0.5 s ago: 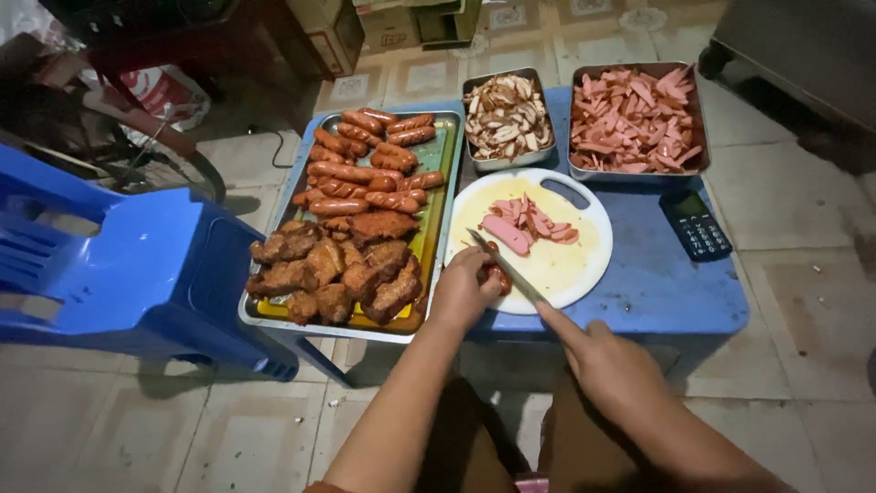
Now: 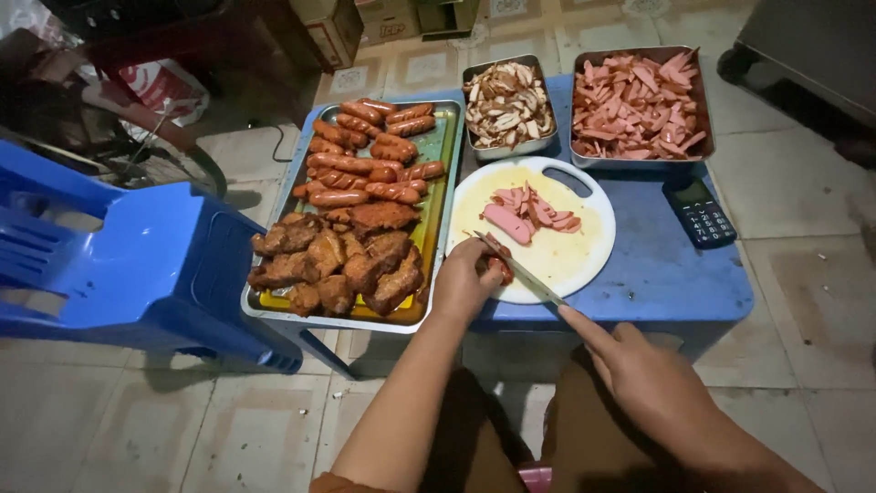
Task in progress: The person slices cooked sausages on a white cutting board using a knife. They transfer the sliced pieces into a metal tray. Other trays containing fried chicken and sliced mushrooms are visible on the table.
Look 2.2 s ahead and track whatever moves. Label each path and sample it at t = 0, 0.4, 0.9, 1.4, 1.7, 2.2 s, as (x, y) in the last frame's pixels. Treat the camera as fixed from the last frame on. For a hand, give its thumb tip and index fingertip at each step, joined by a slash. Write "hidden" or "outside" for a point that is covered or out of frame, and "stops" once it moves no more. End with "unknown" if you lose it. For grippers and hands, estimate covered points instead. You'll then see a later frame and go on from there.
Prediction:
kitchen knife: (535, 285) (533, 278) (522, 267) (517, 268) (535, 283) (532, 279)
right hand: (589, 358)/(565, 305) (576, 336)/(551, 292) (570, 320)/(540, 279) (560, 326)/(534, 288) (592, 354)/(566, 300) (588, 335)/(554, 291)

